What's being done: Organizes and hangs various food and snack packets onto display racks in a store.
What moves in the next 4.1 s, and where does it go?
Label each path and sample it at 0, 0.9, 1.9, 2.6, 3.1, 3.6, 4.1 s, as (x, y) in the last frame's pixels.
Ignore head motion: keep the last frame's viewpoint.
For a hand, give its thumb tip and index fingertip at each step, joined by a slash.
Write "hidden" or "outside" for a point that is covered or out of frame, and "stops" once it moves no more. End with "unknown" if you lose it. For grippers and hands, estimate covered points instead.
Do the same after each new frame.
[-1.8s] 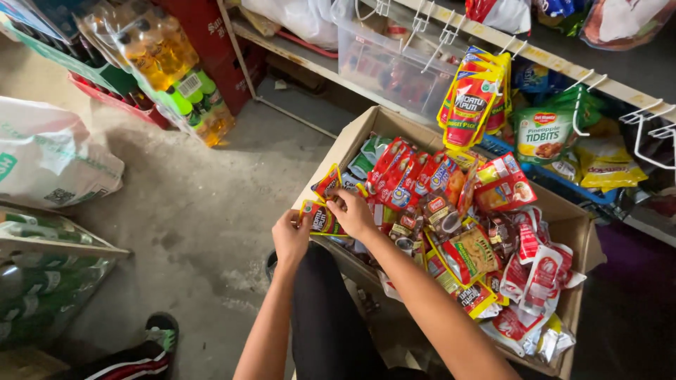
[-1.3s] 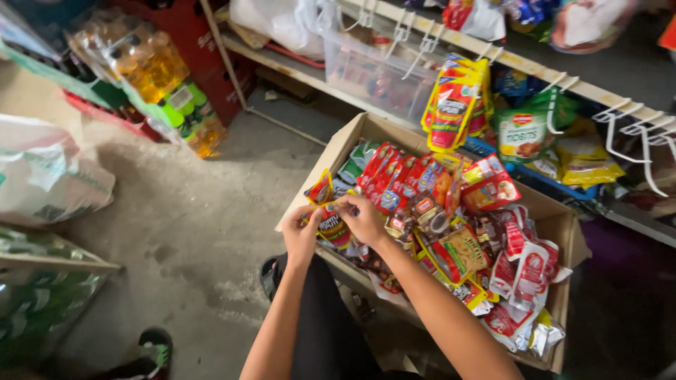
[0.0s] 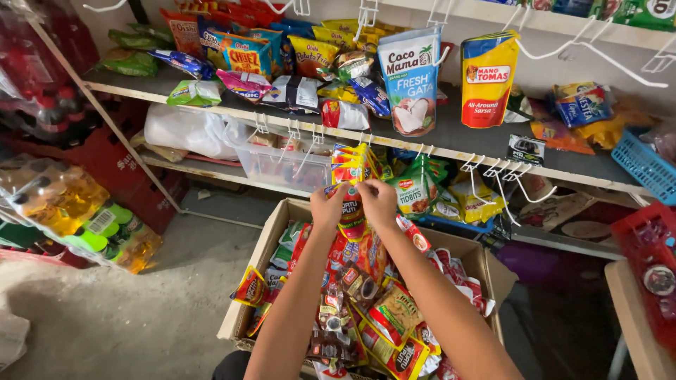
yellow and red Datu Puti pouch: (351, 210) (348, 198) (346, 187) (346, 187) (346, 187) hidden hidden
yellow and red Datu Puti pouch: (250, 287) (250, 287) (235, 301) (305, 258) (346, 214) (348, 209) (347, 206)
left hand: (346, 183)/(346, 191) (345, 179)/(336, 182) (228, 306)/(222, 301) (297, 241)/(295, 239) (340, 187)/(343, 186) (340, 181)/(344, 182) (343, 183)/(336, 184)
right hand: (358, 184)/(359, 186) (357, 179)/(363, 173) (241, 284)/(241, 277) (314, 238)/(317, 241) (356, 186)/(357, 188) (354, 179)/(355, 183) (357, 182)/(361, 183)

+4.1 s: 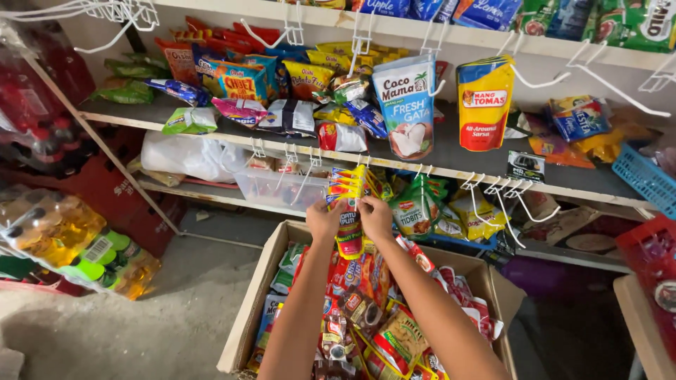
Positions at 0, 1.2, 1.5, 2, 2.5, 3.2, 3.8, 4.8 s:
yellow and red Datu Puti pouch: (267, 336) (290, 324) (287, 322) (297, 332) (345, 259) (358, 230) (360, 234) (368, 228)
left hand: (344, 201)/(337, 202) (293, 367)/(279, 333) (279, 361)/(272, 359) (283, 316)/(287, 310) (345, 242)/(347, 243) (350, 207)/(348, 213) (355, 205)/(353, 210) (367, 276)/(363, 280)
right hand: (357, 200)/(362, 200) (291, 334)/(280, 329) (280, 353)/(277, 347) (297, 316)/(300, 318) (361, 242)/(361, 247) (362, 205)/(364, 206) (366, 204)/(367, 211) (406, 276)/(407, 275)

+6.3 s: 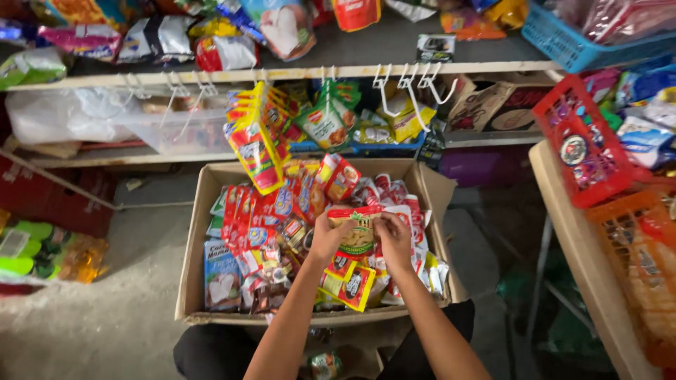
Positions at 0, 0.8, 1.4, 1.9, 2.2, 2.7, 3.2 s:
red and gold seasoning packet: (355, 231) (391, 137) (390, 140) (378, 111) (379, 103) (386, 101) (390, 107)
left hand: (355, 222)/(353, 213) (387, 112)/(387, 111) (384, 115)/(384, 119) (384, 116)/(369, 114) (385, 114)/(375, 109) (383, 122)/(378, 110) (384, 214)/(383, 210)
right hand: (376, 220)/(376, 216) (412, 110)/(409, 110) (408, 113)/(407, 115) (395, 94)/(394, 94) (395, 89)/(395, 89) (395, 105)/(402, 90) (396, 203)/(394, 196)

